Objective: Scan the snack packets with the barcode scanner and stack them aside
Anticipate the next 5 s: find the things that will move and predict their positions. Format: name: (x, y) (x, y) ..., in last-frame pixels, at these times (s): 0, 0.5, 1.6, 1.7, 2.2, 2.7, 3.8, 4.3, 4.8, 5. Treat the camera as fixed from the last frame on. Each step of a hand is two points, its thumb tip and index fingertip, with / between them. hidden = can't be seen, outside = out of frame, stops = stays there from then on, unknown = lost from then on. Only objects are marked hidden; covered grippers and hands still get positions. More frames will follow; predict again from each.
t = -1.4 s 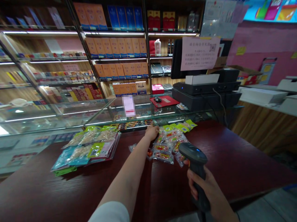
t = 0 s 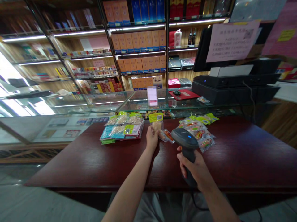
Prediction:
black handheld barcode scanner: (187, 149) (190, 152) (191, 156) (191, 156) (192, 157) (205, 157) (223, 150) (220, 152) (208, 154) (201, 155)
clear snack packet with green top: (156, 122) (156, 122) (122, 122) (122, 122) (123, 122) hidden hidden hidden hidden hidden
clear snack packet with green top: hidden hidden hidden hidden hidden hidden (187, 121) (177, 124) (165, 127) (159, 129)
left hand: (157, 131)/(156, 128) (158, 132)/(156, 129) (126, 127)/(122, 127) (125, 128)/(122, 128) (125, 129)/(122, 126) (159, 128)/(158, 124) (185, 123)/(184, 122) unknown
right hand: (177, 153)/(178, 151) (179, 154)/(180, 151) (179, 159)/(181, 154) (179, 159)/(180, 154) (180, 160)/(181, 155) (194, 158)/(194, 154) (214, 150)/(212, 149) (211, 152)/(209, 150) (199, 155)/(197, 152) (192, 157)/(191, 154)

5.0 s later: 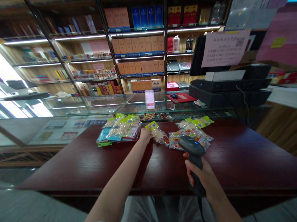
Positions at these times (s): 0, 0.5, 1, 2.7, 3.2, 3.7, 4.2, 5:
black handheld barcode scanner: (194, 157) (183, 158) (182, 158) (174, 161) (176, 161) (189, 160) (209, 152) (211, 150)
clear snack packet with green top: (155, 131) (157, 131) (157, 133) hidden (107, 129) hidden hidden hidden
clear snack packet with green top: hidden hidden hidden hidden hidden (185, 123) (185, 123) (180, 117)
left hand: (154, 125)/(152, 127) (155, 130)/(154, 129) (154, 132)/(154, 131) unknown
right hand: (185, 159)/(185, 156) (173, 163)/(178, 162) (171, 163)/(175, 161) (163, 166)/(168, 162) (164, 166)/(169, 162) (179, 162)/(180, 159) (200, 152)/(198, 150) (203, 150)/(201, 149)

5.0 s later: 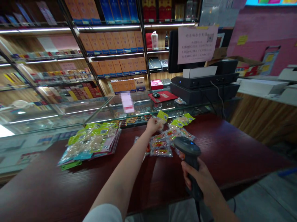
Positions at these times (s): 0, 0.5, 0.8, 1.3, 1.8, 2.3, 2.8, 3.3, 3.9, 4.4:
black handheld barcode scanner: (190, 158) (165, 168) (152, 173) (154, 171) (153, 177) (149, 177) (147, 175) (148, 175) (153, 173) (179, 161)
clear snack packet with green top: (161, 120) (125, 137) (125, 139) (124, 140) (121, 138) (70, 141) (73, 147) hidden hidden hidden
left hand: (162, 127)/(158, 125) (131, 143)/(127, 140) (130, 146)/(126, 142) (129, 146)/(126, 142) (128, 146)/(123, 141) (79, 144)/(71, 140) (77, 147)/(75, 144) (96, 150)/(96, 141) (109, 146)/(107, 138) (156, 132)/(156, 128)
right hand: (181, 161)/(181, 157) (153, 176)/(157, 167) (137, 186)/(145, 176) (140, 179)/(146, 174) (138, 187)/(146, 176) (134, 186)/(142, 176) (133, 185)/(141, 175) (134, 185)/(142, 175) (140, 182)/(147, 173) (168, 165)/(171, 161)

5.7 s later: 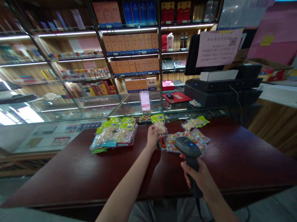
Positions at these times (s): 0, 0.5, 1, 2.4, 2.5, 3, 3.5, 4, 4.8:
black handheld barcode scanner: (190, 158) (183, 158) (186, 159) (180, 160) (180, 160) (180, 160) (179, 160) (186, 160) (215, 152)
clear snack packet with green top: (159, 125) (155, 128) (157, 128) (105, 133) (105, 133) (104, 134) (103, 134) hidden hidden
left hand: (159, 128)/(156, 126) (157, 137)/(154, 134) (157, 138)/(155, 135) (113, 133)/(112, 134) (113, 133)/(113, 135) (112, 134)/(108, 133) (117, 134)/(115, 131) (148, 129)/(147, 125) (188, 124)/(185, 120)
right hand: (181, 160)/(181, 157) (172, 161)/(175, 159) (175, 160)/(177, 159) (168, 163)/(171, 156) (168, 163)/(171, 156) (169, 163)/(172, 155) (169, 163)/(171, 157) (176, 162)/(178, 156) (207, 151)/(207, 154)

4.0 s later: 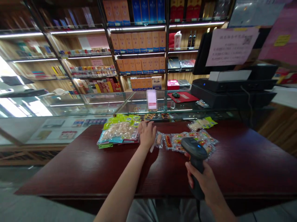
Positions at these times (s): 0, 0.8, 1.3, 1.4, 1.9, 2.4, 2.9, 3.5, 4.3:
black handheld barcode scanner: (196, 160) (226, 153) (226, 156) (224, 156) (203, 158) (188, 156) (189, 158) (190, 164) (191, 167)
clear snack packet with green top: (199, 125) (201, 121) (194, 122) (191, 119) (161, 126) (161, 129) (161, 128) (160, 128) (137, 135)
left hand: (155, 127)/(154, 123) (195, 124)/(192, 120) (189, 124)/(189, 120) (185, 122)/(186, 119) (162, 132)/(158, 132) (161, 135)/(158, 135) (161, 135)/(157, 135) (159, 136)/(156, 135) (138, 142)/(135, 141)
right hand: (186, 161)/(186, 155) (217, 152)/(216, 155) (217, 154)/(214, 153) (215, 155)/(211, 154) (194, 159)/(192, 154) (177, 157)/(180, 157) (178, 160)/(180, 153) (178, 163)/(181, 157) (178, 168)/(181, 159)

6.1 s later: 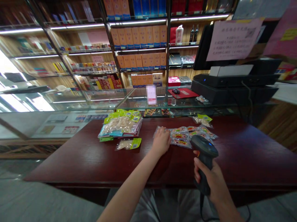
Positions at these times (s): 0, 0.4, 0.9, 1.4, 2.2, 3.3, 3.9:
black handheld barcode scanner: (205, 158) (215, 155) (233, 148) (240, 148) (223, 150) (184, 164) (182, 166)
clear snack packet with green top: (205, 120) (205, 120) (205, 120) (203, 118) (183, 116) (155, 133) (156, 134)
clear snack packet with green top: (198, 119) (198, 119) hidden hidden (188, 120) (178, 135) (178, 135)
left hand: (171, 138)/(172, 133) (189, 130)/(189, 126) (204, 118)/(196, 115) (204, 120)/(197, 116) (184, 120)/(180, 119) (158, 141)/(154, 138) (158, 141)/(154, 137)
right hand: (194, 157)/(195, 152) (204, 153)/(204, 150) (222, 144)/(222, 143) (230, 144)/(228, 143) (213, 148)/(212, 146) (173, 166)/(175, 164) (172, 168)/(174, 163)

